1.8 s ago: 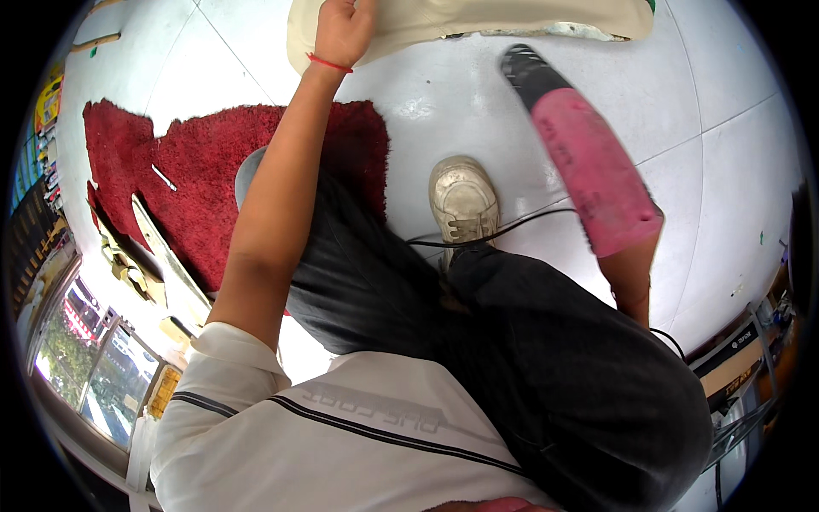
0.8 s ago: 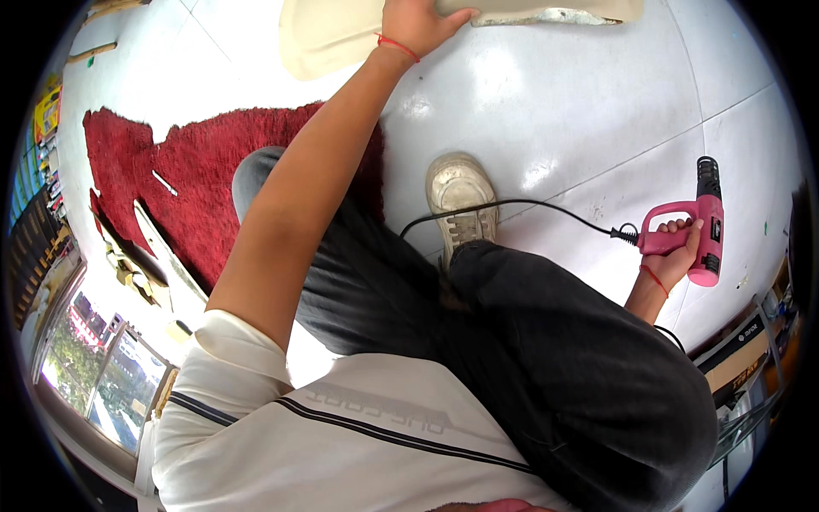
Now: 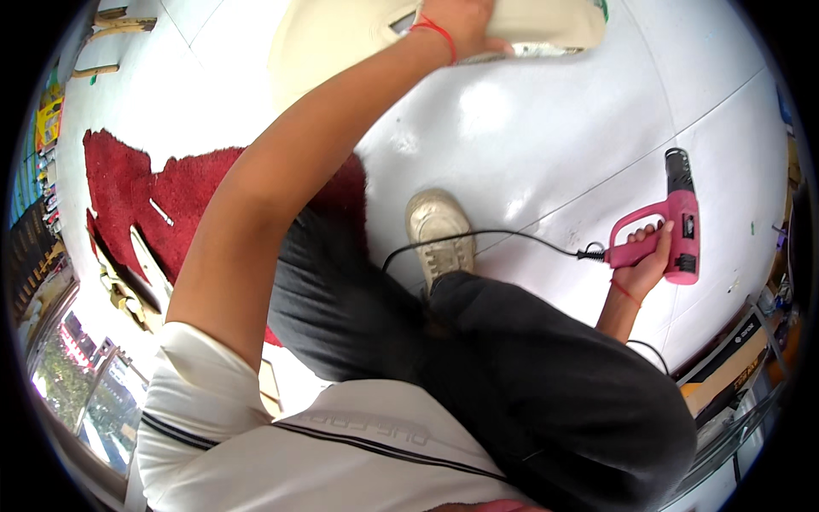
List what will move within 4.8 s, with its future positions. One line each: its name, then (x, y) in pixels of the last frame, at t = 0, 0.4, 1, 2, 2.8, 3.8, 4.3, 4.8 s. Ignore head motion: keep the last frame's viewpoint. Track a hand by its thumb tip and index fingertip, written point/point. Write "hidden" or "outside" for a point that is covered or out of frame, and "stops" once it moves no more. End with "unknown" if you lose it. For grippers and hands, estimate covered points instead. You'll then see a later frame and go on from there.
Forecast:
pink heat gun: (678, 225) (729, 189) (621, 69) (562, 16) (648, 54) outside (605, 8) (673, 163)
beige car door panel: (435, 15) (441, 8) (417, 64) stops
left hand: (503, 46)/outside (510, 64)/(502, 11) (361, 53)/(341, 30) (318, 24)/(305, 13) (355, 35)/(337, 16) (416, 48)/(393, 24) outside outside
right hand: (671, 223)/(660, 224) (726, 195)/(706, 179) (628, 131)/(640, 87) (565, 66)/(573, 27) (647, 95)/(656, 81) outside (593, 27)/(598, 23) (668, 212)/(679, 180)

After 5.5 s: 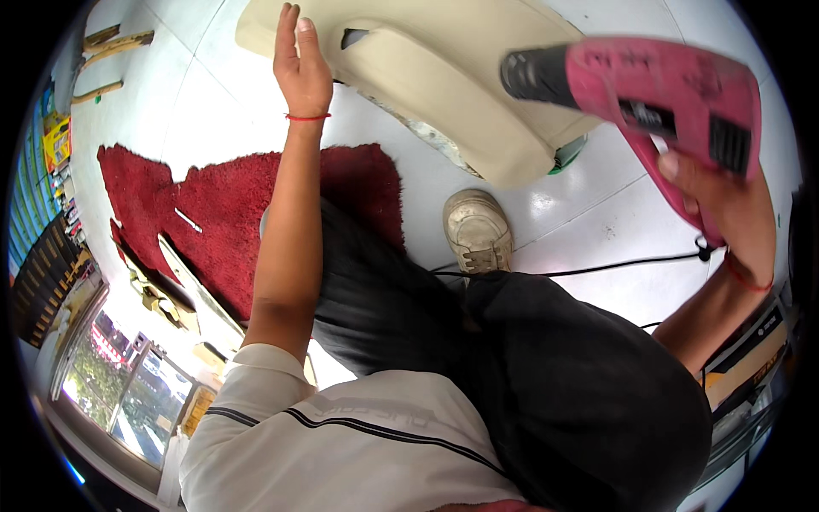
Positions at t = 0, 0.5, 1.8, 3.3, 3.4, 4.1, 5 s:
pink heat gun: (653, 92) (628, 60) outside (676, 243) (674, 244) (691, 203) (688, 192)
beige car door panel: (435, 67) (435, 67) (435, 67) (459, 77) (461, 77) (460, 58) (436, 75)
left hand: (309, 18)/(299, 2) (305, 17)/(299, 0) (293, 24)/(282, 12) (491, 89)/(480, 70) (495, 90)/(482, 73) (569, 107)/(586, 48) (368, 27)/(342, 17)
right hand: (663, 148)/(671, 131) (638, 123)/(645, 85) outside (658, 283)/(669, 254) (660, 277)/(670, 252) (694, 213)/(680, 192) (535, 136)/(513, 105)

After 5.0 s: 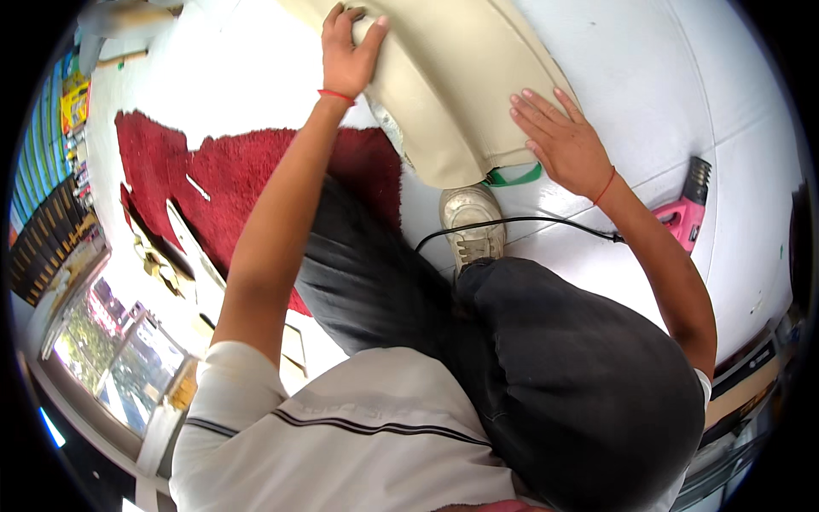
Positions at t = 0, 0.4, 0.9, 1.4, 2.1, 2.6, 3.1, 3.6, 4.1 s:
beige car door panel: (448, 70) (426, 57) (449, 70) (435, 66) (455, 75) (460, 67) (468, 77) (475, 92) (480, 80)
left hand: (385, 20)/(363, 9) (385, 28)/(370, 18) (376, 18)/(363, 13) (382, 19)/(364, 14) (378, 19)/(365, 14) (402, 34)/(364, 12) (427, 45)/(366, 23) (416, 39)/(367, 16) (423, 32)/(365, 14)
right hand: (535, 135)/(516, 103) (446, 59)/(427, 34) (523, 146)/(493, 119) (454, 53)/(430, 29) (442, 54)/(432, 42) (426, 26)/(417, 15) (471, 73)/(454, 64) (522, 126)/(495, 111) (600, 49)/(599, 51)

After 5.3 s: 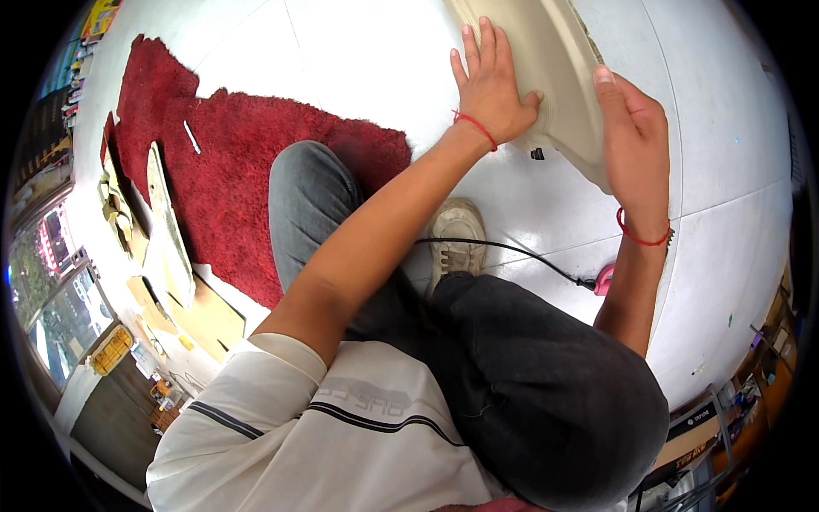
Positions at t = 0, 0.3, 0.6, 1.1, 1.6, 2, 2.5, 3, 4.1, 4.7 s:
beige car door panel: (537, 64) (547, 56) (559, 72) (557, 77) (551, 64) (542, 74) (543, 72) (525, 61) (501, 85) (514, 74)
left hand: (535, 93)/(494, 29) (513, 19)/outside (520, 34)/(516, 15) (519, 149)/(523, 134) (503, 68)/(512, 62) (498, 24)/(499, 10) (500, 144)/(510, 128) (500, 148)/(508, 112) outside (478, 185)/(501, 153)
right hand: (604, 70)/(597, 108) (607, 65)/(599, 100) (630, 67)/(608, 85) (632, 73)/(607, 82) (613, 66)/(592, 94) (621, 75)/(601, 99) (620, 77)/(595, 80) (604, 76)/(584, 105) (572, 73)/(573, 123) (585, 70)/(579, 113)

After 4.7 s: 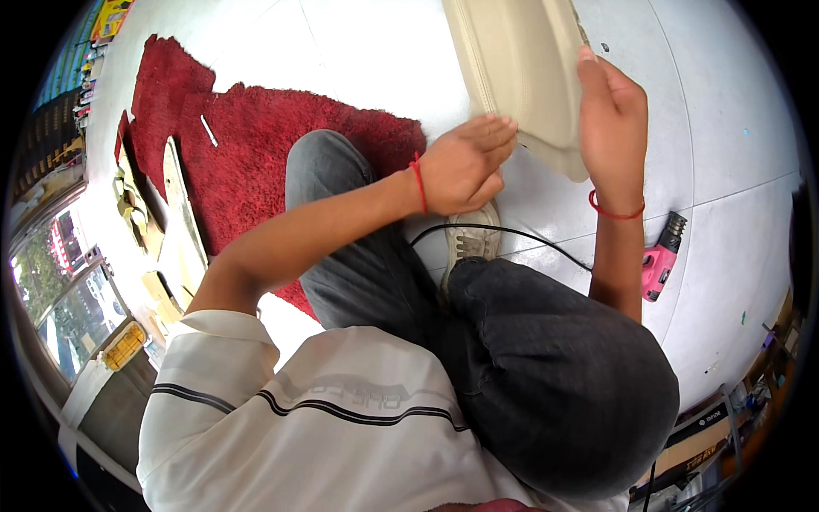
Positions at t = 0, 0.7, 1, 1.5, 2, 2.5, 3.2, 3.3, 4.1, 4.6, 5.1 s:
beige car door panel: (522, 58) (514, 45) (516, 47) (509, 47) (515, 69) (510, 59) (509, 49) (502, 42) (526, 64) stops
left hand: (492, 168)/(514, 137) outside outside outside outside (488, 50)/(453, 37) (508, 79)/(484, 34) (501, 74)/(479, 32) outside outside outside
right hand: (588, 52)/(586, 94) (579, 62)/(579, 104) (586, 65)/(584, 106) (578, 66)/(583, 108) (571, 59)/(570, 103) (570, 55)/(572, 102) (577, 41)/(576, 88) (576, 47)/(572, 91) (600, 43)/(590, 86) (590, 49)/(583, 77) (589, 47)/(572, 53)

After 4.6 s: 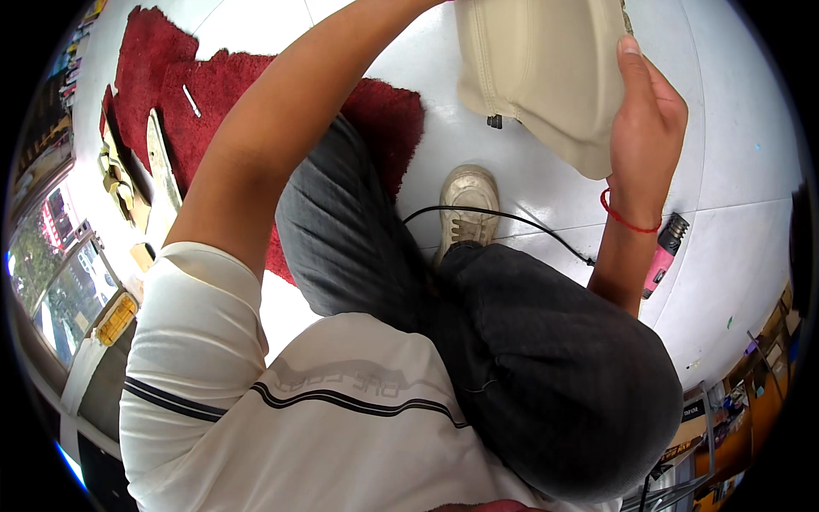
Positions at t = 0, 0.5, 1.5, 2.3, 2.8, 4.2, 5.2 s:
beige car door panel: (544, 51) (542, 48) (546, 47) (539, 21) (567, 22) (544, 6) (535, 7)
left hand: outside outside (522, 86)/(464, 25) (522, 84)/(461, 24) (523, 32)/outside (295, 151)/(282, 126) (244, 139)/(248, 123)
right hand: (628, 44)/(613, 72) (627, 42)/(603, 41) (621, 27)/(600, 34) (619, 32)/(607, 75) (650, 88)/(621, 78) (645, 98)/(622, 82) (636, 89)/(615, 73)

